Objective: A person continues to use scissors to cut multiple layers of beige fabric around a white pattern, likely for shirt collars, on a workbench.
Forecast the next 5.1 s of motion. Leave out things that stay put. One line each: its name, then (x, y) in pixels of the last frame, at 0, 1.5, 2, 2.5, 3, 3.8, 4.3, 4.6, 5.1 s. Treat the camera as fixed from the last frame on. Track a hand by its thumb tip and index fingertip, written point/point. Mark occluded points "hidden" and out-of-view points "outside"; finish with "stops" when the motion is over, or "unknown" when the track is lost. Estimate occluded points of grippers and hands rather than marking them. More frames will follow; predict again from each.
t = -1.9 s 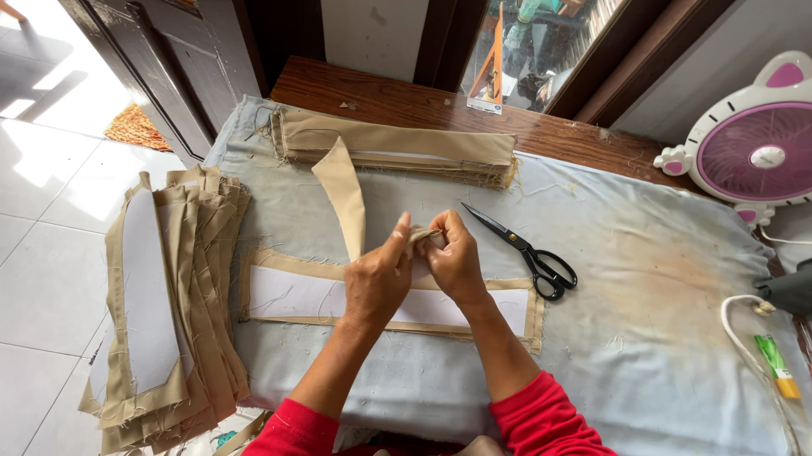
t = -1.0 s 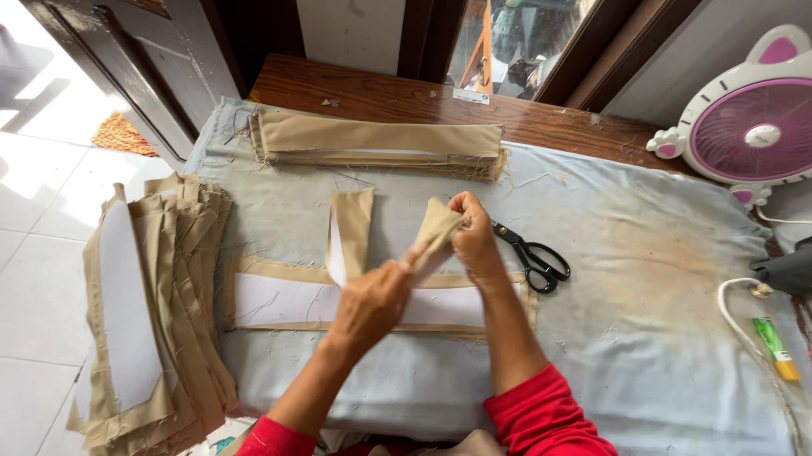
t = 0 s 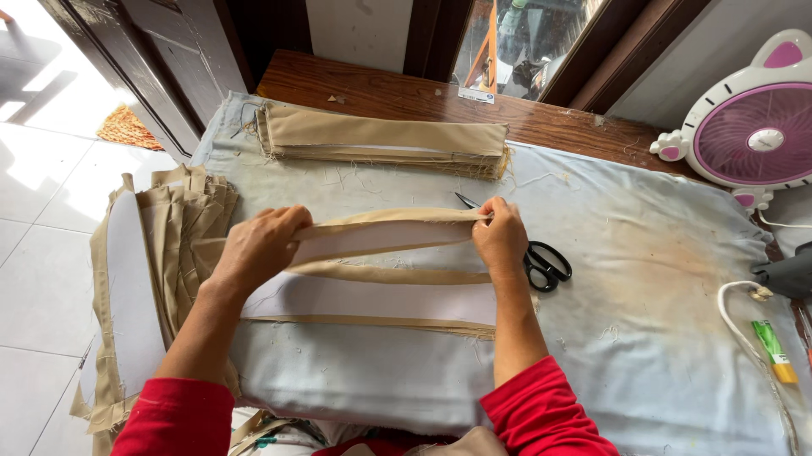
plain beige fabric collar: (387, 232) (301, 289) (300, 290) (299, 296) (297, 300) (298, 297) (292, 301) stops
left hand: (303, 240)/(303, 229) (406, 290)/(407, 264) (407, 306)/(405, 278) (408, 321)/(412, 295) (403, 314)/(414, 298) (410, 301)/(410, 297) (418, 306)/(415, 304) (420, 296)/(425, 286) (417, 294)/(430, 288)
right hand: (485, 224)/(483, 216) (411, 287)/(406, 275) (429, 266)/(427, 268) (413, 293)/(410, 270) (445, 272)/(430, 264) (433, 245)/(435, 252) (446, 245)/(447, 251) (442, 254)/(442, 265) (455, 242)/(453, 250)

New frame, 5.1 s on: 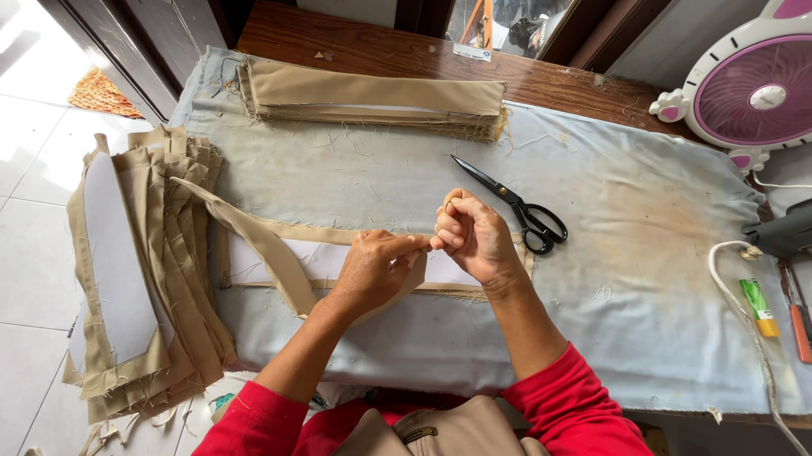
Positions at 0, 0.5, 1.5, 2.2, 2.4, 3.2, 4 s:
black tailor scissors: (511, 199) (511, 199) (586, 194) (602, 197) stops
plain beige fabric collar: (287, 269) (286, 270) (294, 274) (303, 275) (323, 239) (389, 185) (386, 183)
left hand: (414, 255)/(426, 248) (420, 263)/(419, 226) (431, 259)/(429, 259) (421, 243)/(422, 242) (404, 249)/(408, 244) (376, 200)/(386, 170) (400, 202)/(402, 200)
right hand: (452, 201)/(450, 210) (437, 262)/(421, 228) (550, 202)/(555, 184) (442, 236)/(441, 245) (482, 205)/(476, 217) (454, 196)/(440, 171) (444, 205)/(436, 201)

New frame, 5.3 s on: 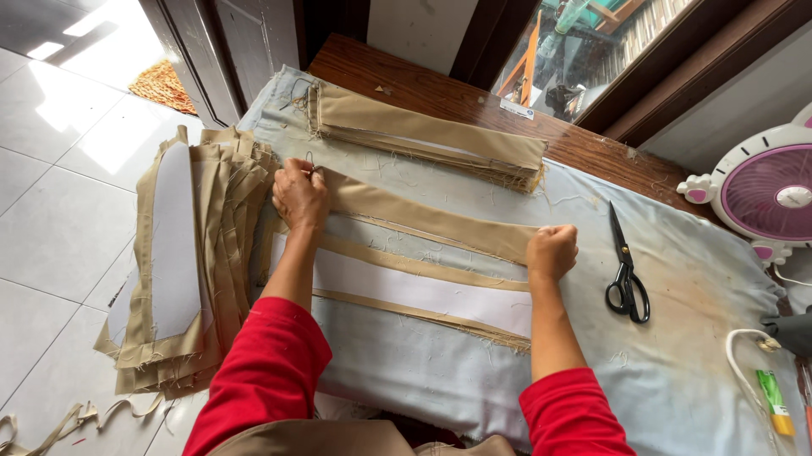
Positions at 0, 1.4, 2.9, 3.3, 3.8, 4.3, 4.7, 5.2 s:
black tailor scissors: (625, 261) (625, 261) (625, 261) (625, 261) (625, 261) (621, 248) (575, 266) (468, 218)
plain beige fabric collar: (416, 218) (427, 128) (437, 124) stops
beige collar piece with white interfacing: (400, 289) (400, 289) (427, 299) (400, 174) (438, 223) (328, 206) (304, 224) (317, 258)
left hand: (319, 171)/(308, 168) (322, 81)/(320, 91) (366, 277)/(362, 266) (337, 154)/(341, 155) (474, 245)/(473, 247) (368, 204)/(394, 206) (403, 247)/(414, 242) (404, 301)/(416, 290)
right hand: (551, 228)/(555, 231) (540, 157)/(534, 148) (510, 305)/(507, 306) (464, 228)/(463, 233) (535, 258)/(523, 248) (612, 282)/(629, 277) (576, 308)/(570, 299) (443, 280)/(456, 266)

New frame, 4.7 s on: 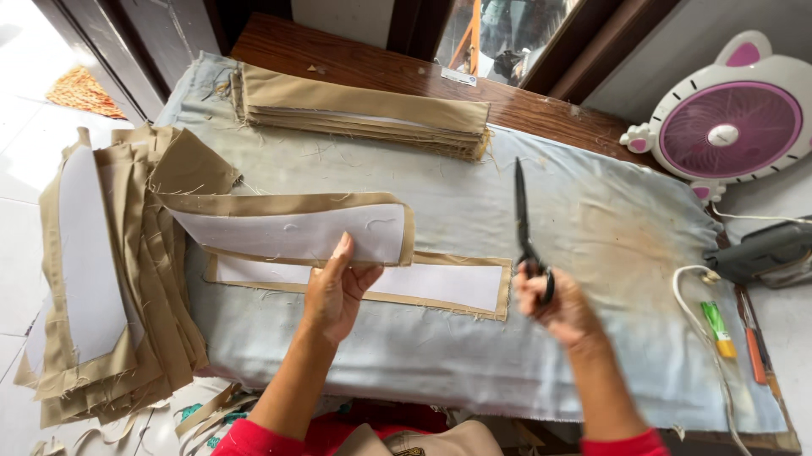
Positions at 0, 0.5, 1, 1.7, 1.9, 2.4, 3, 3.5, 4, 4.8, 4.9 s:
black tailor scissors: (524, 237) (403, 201) (395, 317) (383, 324) (381, 326) (385, 327) (391, 326) (395, 323) (399, 323) stops
beige collar piece with white interfacing: (235, 228) (254, 260) (217, 258) (225, 268) (222, 269) (216, 273) (226, 273) (226, 277) stops
left hand: (346, 239)/(357, 233) (348, 296)/(362, 283) (300, 250)/(291, 223) (306, 256)/(295, 236) (305, 258)/(296, 237) (307, 258)/(294, 236) (328, 264)/(312, 243) (343, 274)/(335, 253) (350, 283)/(340, 261) stops
right hand: (529, 278)/(523, 270) (387, 269)/(400, 253) (407, 387)/(397, 359) (387, 388)/(390, 375) (383, 386)/(388, 381) (381, 378)/(396, 387) (382, 377)/(396, 385) (387, 375)/(396, 384) (396, 372)/(399, 385) (393, 366)/(401, 383) (390, 367)/(401, 384)

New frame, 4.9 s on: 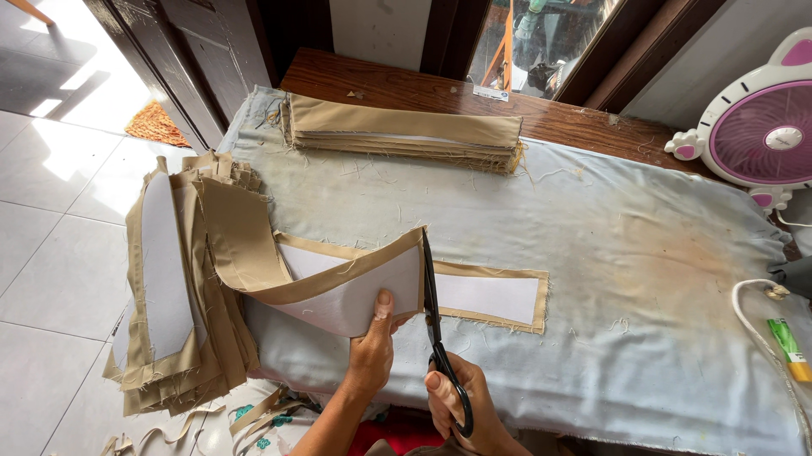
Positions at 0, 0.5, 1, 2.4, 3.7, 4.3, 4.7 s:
black tailor scissors: (434, 328) (444, 332) (417, 342) (430, 325) (431, 307) (432, 301) (434, 300)
beige collar piece with white interfacing: (270, 291) (314, 157) (318, 171) (305, 192) (315, 214) stops
left hand: (385, 296)/(377, 273) (388, 179)/(376, 175) (346, 220)/(348, 214) (367, 269)/(377, 248) (376, 263)/(394, 248) (381, 257)/(420, 248) (384, 255)/(423, 249)
right hand: (424, 374)/(436, 392) (447, 386)/(439, 390) (434, 392)/(428, 404) (440, 380)/(436, 384) (434, 351)/(420, 371) (436, 341)/(414, 359) (432, 339)/(417, 360)

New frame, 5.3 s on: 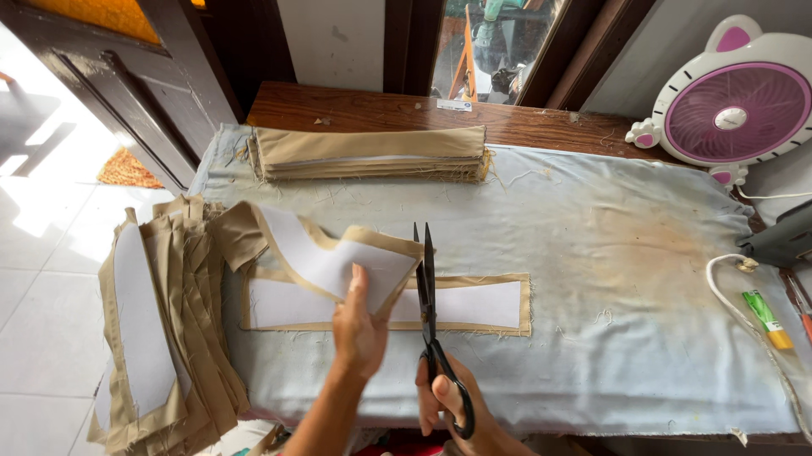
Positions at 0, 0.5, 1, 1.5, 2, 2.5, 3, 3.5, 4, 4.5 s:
black tailor scissors: (429, 323) (431, 345) (428, 342) (433, 347) (430, 358) (430, 380) (422, 374) stops
beige collar piece with white interfacing: (292, 242) (285, 225) (284, 224) (283, 225) (291, 228) (287, 237) (284, 242) (288, 238) (290, 244) (293, 247)
left hand: (357, 270)/(370, 248) (334, 257)/(355, 246) (336, 257)/(357, 248) (335, 260)/(357, 253) (348, 286)/(271, 246) (351, 321)/(322, 273) (356, 338)/(327, 284) (362, 336)/(333, 284) (359, 333)/(348, 296) (362, 348)/(340, 291)
right hand: (435, 380)/(420, 385) (449, 407)/(451, 406) (443, 404)/(448, 405) (438, 401)/(454, 408) (446, 418)/(457, 421) (469, 431)/(461, 441) (451, 432)/(452, 437) (442, 430)/(461, 437) stops

